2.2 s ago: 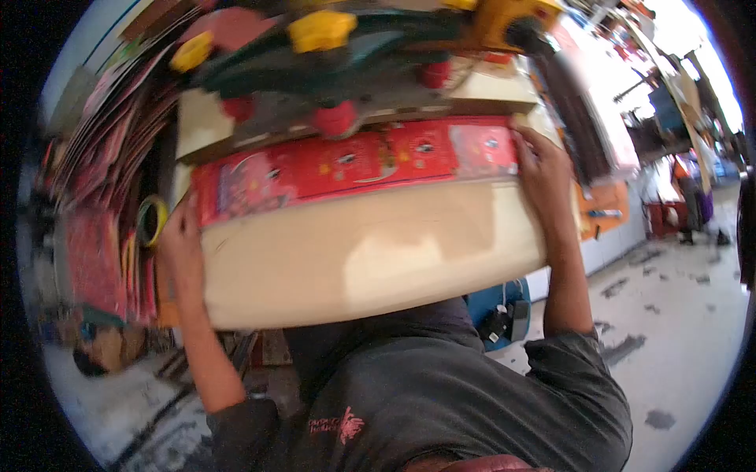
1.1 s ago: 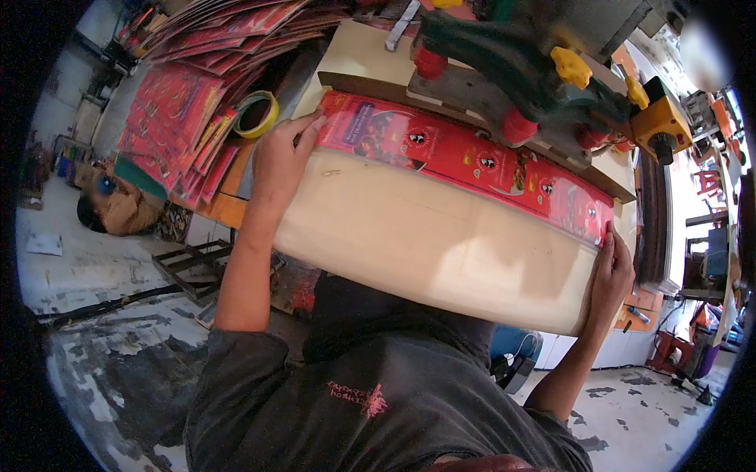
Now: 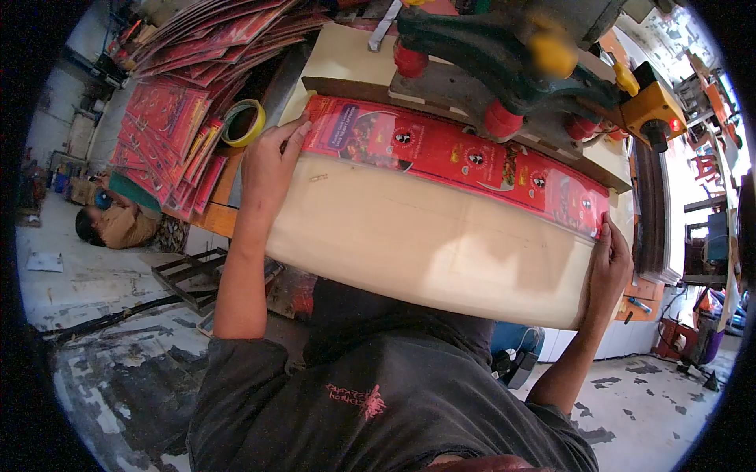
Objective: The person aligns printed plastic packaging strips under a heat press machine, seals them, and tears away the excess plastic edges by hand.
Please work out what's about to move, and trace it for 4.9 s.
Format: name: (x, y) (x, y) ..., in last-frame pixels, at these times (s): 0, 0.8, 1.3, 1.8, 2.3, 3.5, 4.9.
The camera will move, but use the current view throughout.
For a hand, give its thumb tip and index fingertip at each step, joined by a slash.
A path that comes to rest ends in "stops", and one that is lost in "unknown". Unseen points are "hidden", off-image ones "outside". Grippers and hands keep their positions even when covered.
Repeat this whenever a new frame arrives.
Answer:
red printed plastic packaging strip: (463, 157) (479, 163) (493, 166) (488, 163) (484, 161) (487, 166) (497, 179)
left hand: (304, 128)/(303, 118) (314, 128)/(309, 121) (308, 126)/(304, 115) (303, 127)/(302, 117) (305, 127)/(305, 115) (303, 121)/(289, 133) (307, 134)/(286, 157)
right hand: (608, 228)/(608, 217) (610, 231)/(611, 218) (609, 230)/(611, 217) (609, 207)/(610, 199) (612, 210)/(611, 202) (631, 217)/(651, 203) (631, 207)/(625, 217)

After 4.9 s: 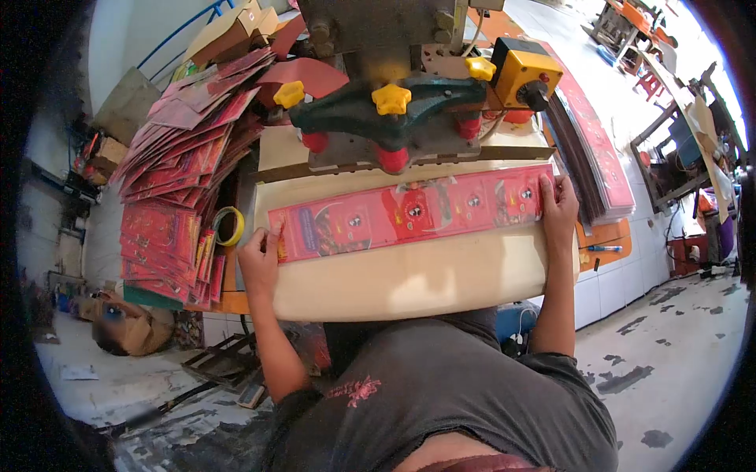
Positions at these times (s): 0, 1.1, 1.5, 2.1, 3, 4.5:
red printed plastic packaging strip: (411, 211) (441, 285) (424, 299) (433, 307) (469, 323) (455, 353)
left hand: (275, 226)/(267, 245) (230, 264)/(227, 256) (437, 263)/(427, 247) (447, 284)/(434, 282) (444, 334)/(433, 323) (439, 364)/(432, 354)
right hand: (544, 177)/(546, 186) (533, 234)/(528, 220) (462, 269)/(464, 256) (469, 302)/(465, 284) (465, 341)/(450, 328) (469, 353)/(444, 349)

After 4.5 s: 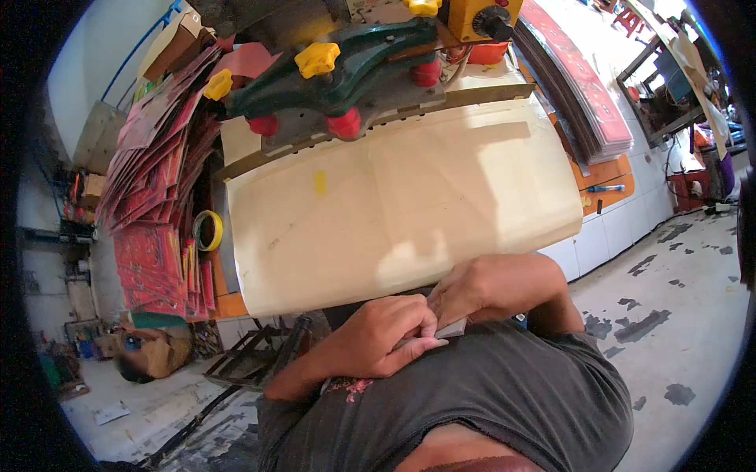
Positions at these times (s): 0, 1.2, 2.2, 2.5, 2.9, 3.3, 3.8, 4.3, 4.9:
red printed plastic packaging strip: (449, 329) (468, 264) (528, 293) (480, 261) (431, 270) (438, 273) (334, 221) (172, 304) (275, 239)
left hand: (433, 344)/(423, 333) (168, 333)/(177, 333) (129, 365)/(136, 363) (131, 351)/(128, 352) (267, 323)/(230, 274) (363, 340)/(355, 303) (276, 300)/(279, 302) (150, 340)/(143, 300) (177, 280)/(176, 258)
right hand: (466, 327)/(437, 326) (612, 204)/(596, 197) (691, 208)/(684, 204) (669, 185)/(661, 175) (570, 167)/(557, 165) (547, 183)/(536, 184) (527, 167)/(506, 169) (440, 271)/(416, 239) (468, 220)/(450, 224)

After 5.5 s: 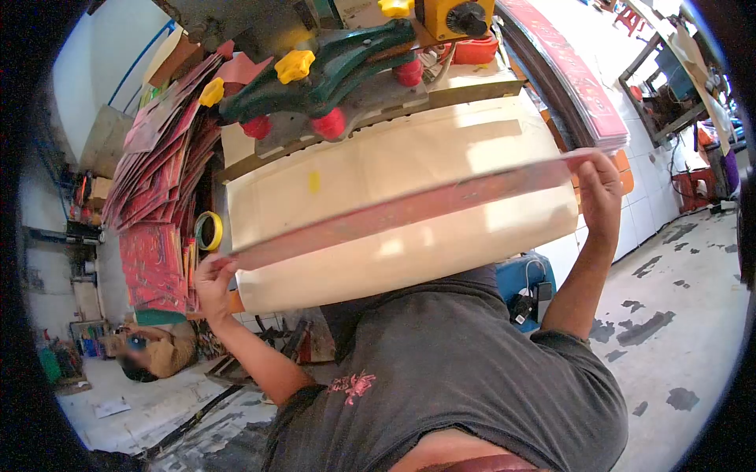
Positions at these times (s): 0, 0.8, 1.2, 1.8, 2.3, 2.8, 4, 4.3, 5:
red printed plastic packaging strip: (402, 212) (399, 209) (393, 210) (385, 205) (389, 204) (385, 199) (370, 171) (366, 163) (351, 169)
left hand: (232, 264)/(225, 252) (240, 260)/(239, 253) (244, 257)/(247, 251) (196, 250)/(201, 256) (198, 250)/(201, 254) (240, 237)/(235, 229) (243, 201)/(234, 189) (244, 199)/(241, 193) (242, 200)/(240, 196)
right hand: (595, 161)/(580, 152) (554, 178)/(552, 178) (551, 180)/(543, 168) (584, 147)/(574, 159) (585, 146)/(574, 155) (551, 148)/(547, 155) (504, 141)/(513, 124) (501, 127)/(502, 122) (494, 123)/(503, 119)

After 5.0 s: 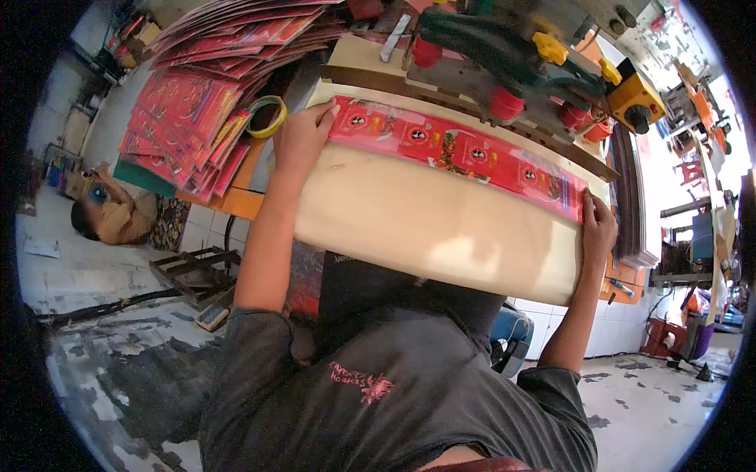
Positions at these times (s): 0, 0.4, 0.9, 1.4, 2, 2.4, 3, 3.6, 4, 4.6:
red printed plastic packaging strip: (467, 152) (470, 152) (480, 157) (487, 157) (489, 160) (487, 160) (485, 160) (480, 159) (465, 155) (463, 155)

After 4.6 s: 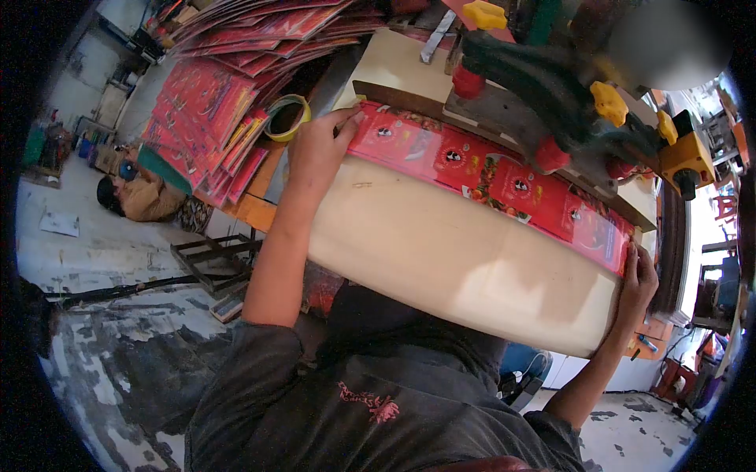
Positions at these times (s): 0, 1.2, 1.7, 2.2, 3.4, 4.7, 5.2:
red printed plastic packaging strip: (506, 184) (528, 193) (519, 189) (521, 191) stops
left hand: (360, 118)/(355, 110) (362, 117)/(353, 110) (369, 119)/(358, 113) (363, 164)/(360, 138) (374, 185)/(386, 162) stops
right hand: (633, 248)/(632, 243) (632, 248)/(634, 245) (634, 249)/(635, 241) (626, 272)/(629, 262) (617, 274)/(620, 266) stops

